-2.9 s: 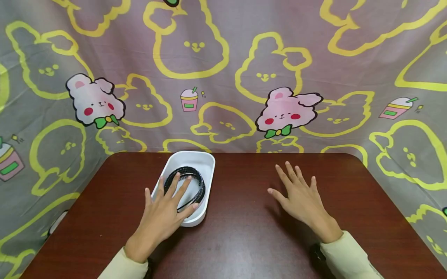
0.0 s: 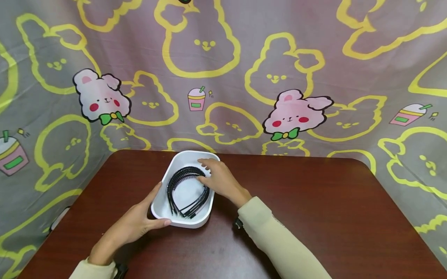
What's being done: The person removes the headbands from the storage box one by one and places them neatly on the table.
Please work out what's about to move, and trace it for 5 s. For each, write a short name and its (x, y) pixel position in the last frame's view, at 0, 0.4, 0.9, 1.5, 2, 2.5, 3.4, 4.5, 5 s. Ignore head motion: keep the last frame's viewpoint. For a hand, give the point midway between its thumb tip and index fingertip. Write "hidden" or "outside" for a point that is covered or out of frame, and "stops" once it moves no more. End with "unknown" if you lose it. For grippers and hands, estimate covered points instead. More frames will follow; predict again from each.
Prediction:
black headband with bluish beaded trim: (188, 187) (188, 187) (188, 187) (188, 187) (188, 185) (190, 183) (201, 179) (232, 166) (241, 166)
right hand: (197, 169) (195, 170) (197, 172) (197, 171) (196, 169) (197, 165) (205, 160) (235, 150) (244, 151)

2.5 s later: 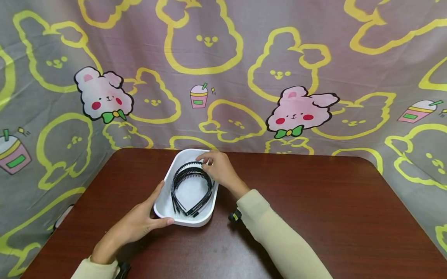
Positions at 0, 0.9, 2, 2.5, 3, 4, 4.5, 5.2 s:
black headband with bluish beaded trim: (193, 181) (204, 177) (235, 164) (244, 164) (250, 164) stops
right hand: (200, 163) (208, 158) (238, 148) (247, 149) (253, 151) (254, 154) stops

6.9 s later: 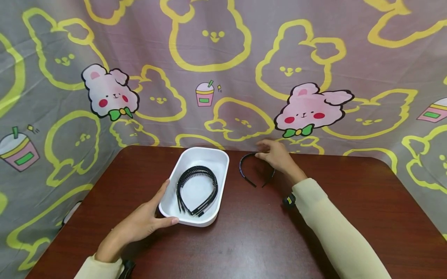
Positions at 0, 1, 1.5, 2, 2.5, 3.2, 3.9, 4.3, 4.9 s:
right hand: (256, 150) (242, 153) (227, 157) (216, 161) (208, 164) (203, 165) stops

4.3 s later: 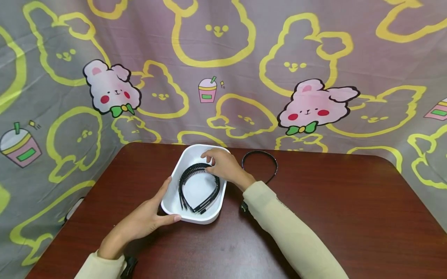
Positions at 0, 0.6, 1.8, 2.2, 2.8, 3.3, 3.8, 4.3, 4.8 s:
black toothed headband: (199, 184) (199, 184) (201, 182) (202, 182) (205, 180) (212, 178) (227, 176) (246, 171) (259, 169)
right hand: (203, 164) (204, 164) (204, 161) (204, 159) (204, 158) (210, 157) (225, 156) (243, 152) (256, 150)

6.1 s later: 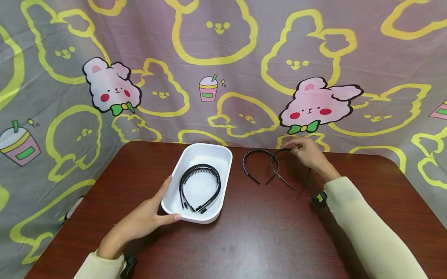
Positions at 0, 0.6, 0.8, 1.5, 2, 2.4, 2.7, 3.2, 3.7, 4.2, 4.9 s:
right hand: (288, 149) (295, 151) (295, 152) (297, 155) (298, 154) (299, 154) (300, 154) (296, 152) (287, 149) (275, 152) (249, 157)

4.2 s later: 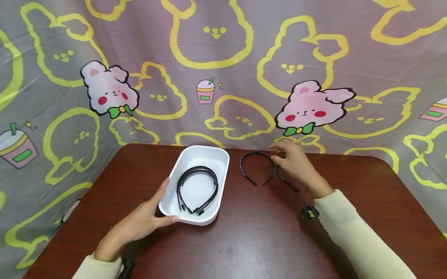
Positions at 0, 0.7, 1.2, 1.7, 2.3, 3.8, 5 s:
right hand: (271, 153) (246, 159) (228, 163) (214, 166) (206, 167) stops

